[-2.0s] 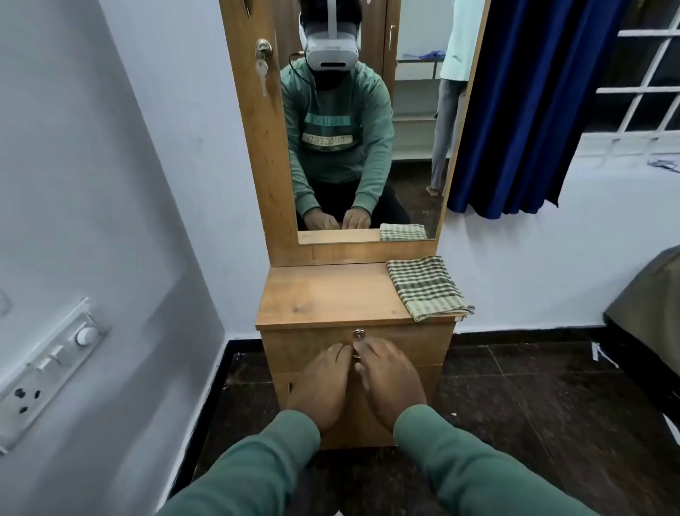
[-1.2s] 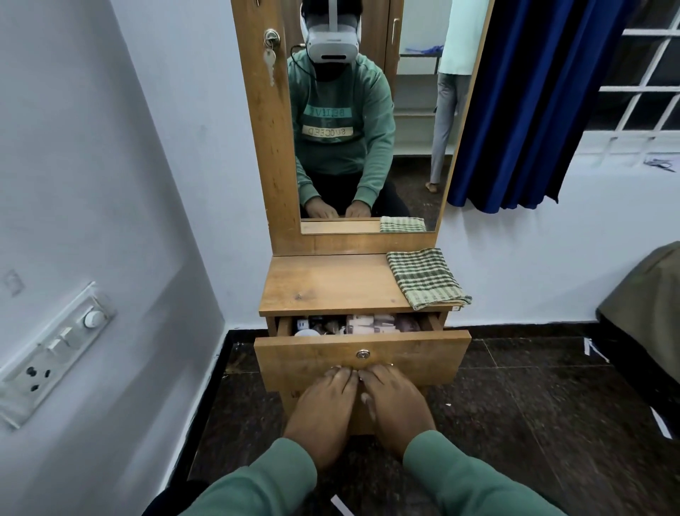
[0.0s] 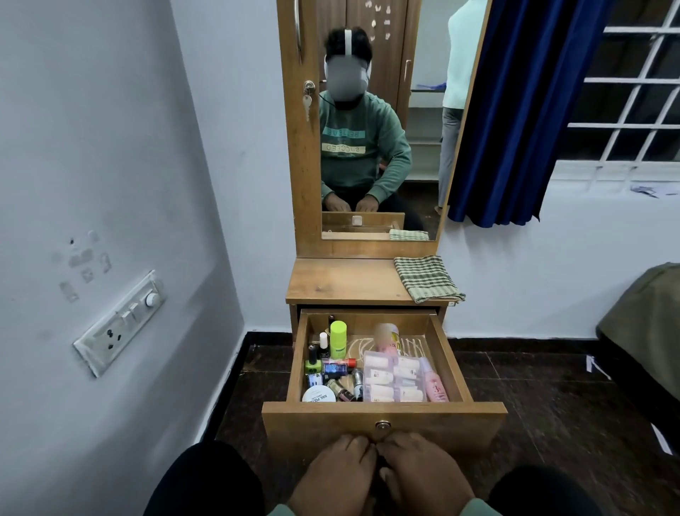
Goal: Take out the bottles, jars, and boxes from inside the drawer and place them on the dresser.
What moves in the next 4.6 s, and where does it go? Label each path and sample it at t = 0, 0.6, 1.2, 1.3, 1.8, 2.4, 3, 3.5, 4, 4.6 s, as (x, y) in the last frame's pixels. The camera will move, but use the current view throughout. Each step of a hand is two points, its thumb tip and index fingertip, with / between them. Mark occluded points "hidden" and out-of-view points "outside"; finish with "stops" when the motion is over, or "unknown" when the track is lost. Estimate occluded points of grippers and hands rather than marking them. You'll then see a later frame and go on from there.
yellow nail polish with black cap: (330, 322) (330, 322) (329, 316) (329, 310) (312, 253) (306, 250) stops
neon green bottle: (338, 338) (338, 338) (338, 338) (338, 338) (338, 338) (338, 338) (338, 338) (342, 334) (344, 250) (349, 249)
left hand: (374, 514)/(368, 502) (317, 309)/(326, 303) (329, 316)/(331, 312) (330, 309)/(331, 307) (310, 245)/(310, 241) (304, 244)/(303, 238) (330, 293)/(328, 284) (338, 330)/(339, 314) (341, 244)/(338, 235) (339, 246)/(344, 231)
right hand: (383, 489)/(383, 480) (345, 307)/(340, 307) (338, 312)/(331, 316) (338, 307)/(331, 309) (320, 242)/(310, 243) (315, 243)/(306, 239) (336, 284)/(328, 282) (348, 335)/(335, 317) (345, 243)/(343, 228) (354, 243)/(353, 227)

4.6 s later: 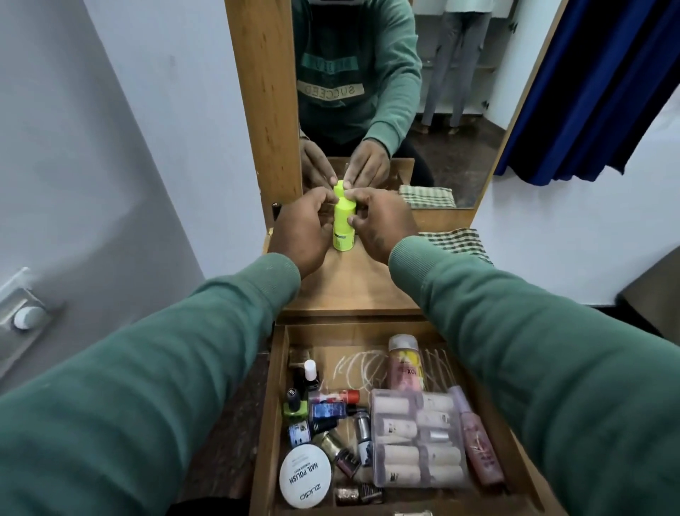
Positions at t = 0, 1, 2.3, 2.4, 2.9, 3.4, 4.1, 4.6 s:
dark nail polish with white cap: (311, 376) (313, 372) (300, 225) (301, 224) (299, 220) (301, 226) stops
left hand: (330, 223)/(338, 198) (303, 368)/(304, 363) (287, 248)/(294, 215) (286, 249)/(293, 215) (291, 245)/(295, 210) (286, 260)/(300, 228) (268, 363)/(287, 363) (274, 359)/(291, 359)
right hand: (353, 215)/(350, 189) (315, 381)/(310, 376) (305, 216)/(307, 219) (306, 217)/(307, 215) (310, 215)/(308, 209) (303, 230)/(296, 224) (317, 380)/(293, 378) (306, 375)/(290, 372)

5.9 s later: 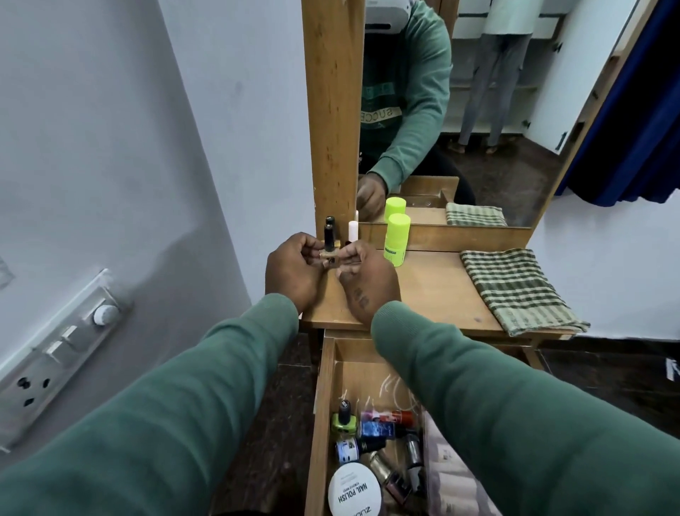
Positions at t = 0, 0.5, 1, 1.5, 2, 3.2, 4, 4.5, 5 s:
green nail polish with black cap: (344, 418) (344, 418) (343, 411) (344, 369) (331, 260) stops
pink and red lip balm tube: (388, 417) (388, 417) (388, 417) (388, 417) (388, 417) hidden (398, 407) (427, 286) (418, 247)
left hand: (321, 263)/(322, 250) (320, 270)/(318, 257) (347, 428)/(348, 399) (338, 352)/(343, 345) (327, 242)/(321, 233) (378, 405)/(375, 407) (380, 417)/(387, 387) (404, 295)/(416, 260) (402, 283)/(408, 261)
right hand: (345, 272)/(339, 259) (349, 285)/(343, 273) (350, 436)/(348, 422) (357, 349)/(350, 352) (344, 239)/(335, 236) (405, 415)/(392, 408) (407, 410)/(390, 390) (419, 306)/(424, 299) (410, 265)/(415, 260)

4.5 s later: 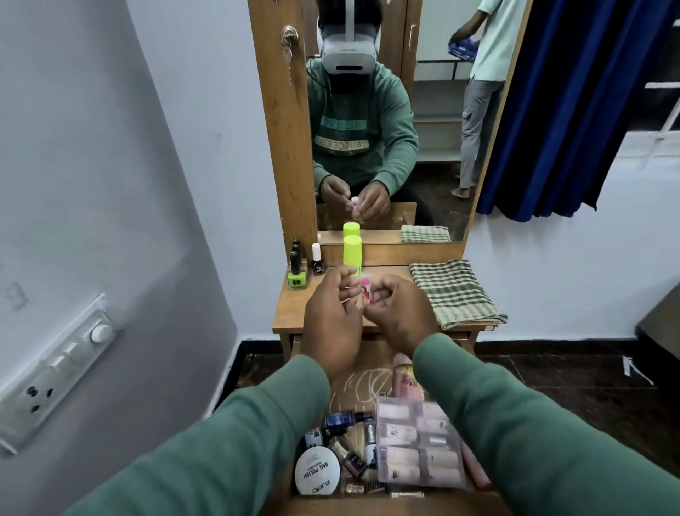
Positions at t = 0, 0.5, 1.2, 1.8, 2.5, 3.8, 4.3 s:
pink and red lip balm tube: (365, 289) (368, 261) stops
small blue spray bottle: (343, 419) (343, 419) (343, 419) (351, 417) (355, 312) (362, 274) (362, 274)
pale blue nail polish with black cap: (317, 436) (317, 436) (317, 436) (317, 436) (317, 436) (317, 436) (331, 435)
left hand: (350, 299)/(357, 269) (358, 293)/(361, 274) (352, 354)/(367, 325) (344, 418)/(343, 408) (354, 326)/(353, 319) (344, 311)/(343, 313) (316, 415)/(325, 419)
right hand: (366, 308)/(368, 302) (365, 278)/(369, 273) (362, 335)/(361, 333) (366, 410)/(362, 405) (356, 327)/(362, 314) (357, 311)/(360, 311) (355, 431)/(346, 419)

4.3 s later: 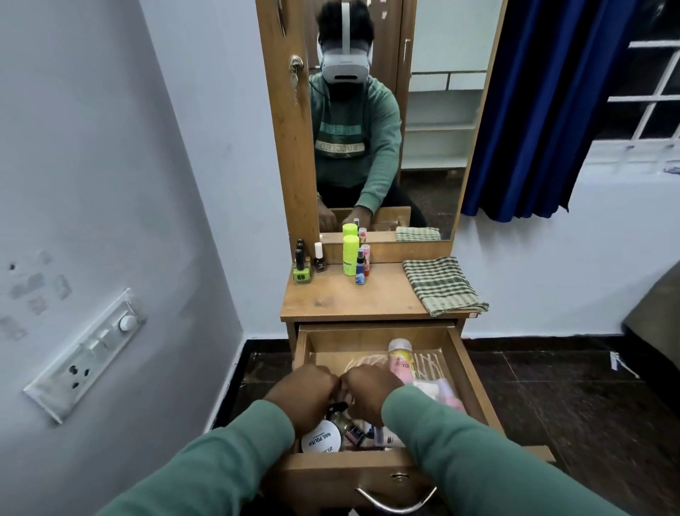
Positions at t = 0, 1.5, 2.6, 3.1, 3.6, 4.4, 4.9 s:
pale blue nail polish with black cap: (334, 409) (320, 275) stops
glitter nail polish with gold cap: (350, 430) (350, 430) (350, 430) (341, 418) (341, 415) (309, 280) (304, 278)
left hand: (321, 391)/(328, 395) (318, 282)/(316, 279) (327, 364)/(340, 345) (337, 425)/(335, 413) (341, 416)/(333, 404) (302, 291)/(302, 283) (300, 289)/(297, 281)
right hand: (355, 405)/(347, 396) (334, 280)/(323, 281) (337, 355)/(327, 343) (349, 422)/(349, 402) (343, 422)/(340, 389) (298, 285)/(307, 270) (306, 290)/(311, 285)

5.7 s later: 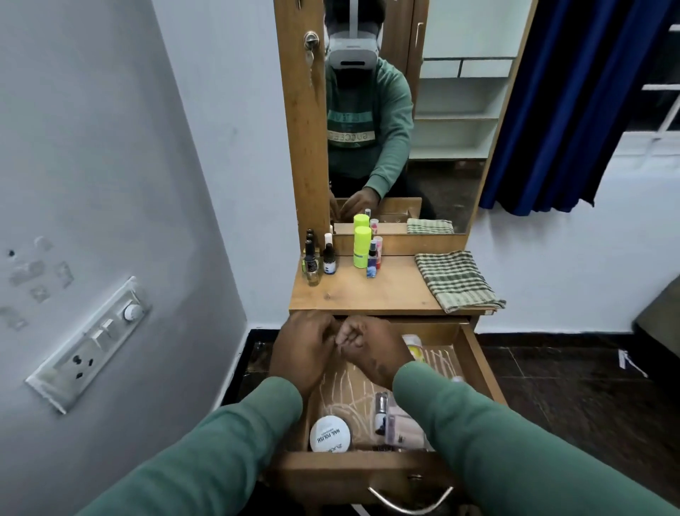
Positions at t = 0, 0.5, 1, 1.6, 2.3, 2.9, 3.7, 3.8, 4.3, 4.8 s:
glitter nail polish with rose gold cap: hidden hidden (351, 417) (363, 359) (344, 281) (332, 273) stops
left hand: (330, 338)/(335, 340) (353, 414)/(351, 404) (349, 410)/(349, 399) (342, 365)/(358, 333) (338, 289)/(333, 282) (326, 282)/(322, 272) (325, 286)/(328, 284) (325, 290)/(330, 287) (376, 412)/(374, 387) (378, 409)/(373, 384)
right hand: (344, 348)/(341, 348) (376, 430)/(362, 429) (375, 435)/(366, 438) (368, 361)/(364, 349) (352, 295)/(349, 284) (341, 285)/(338, 272) (343, 287)/(335, 288) (346, 294)/(335, 298) (371, 398)/(371, 382) (372, 421)/(367, 374)

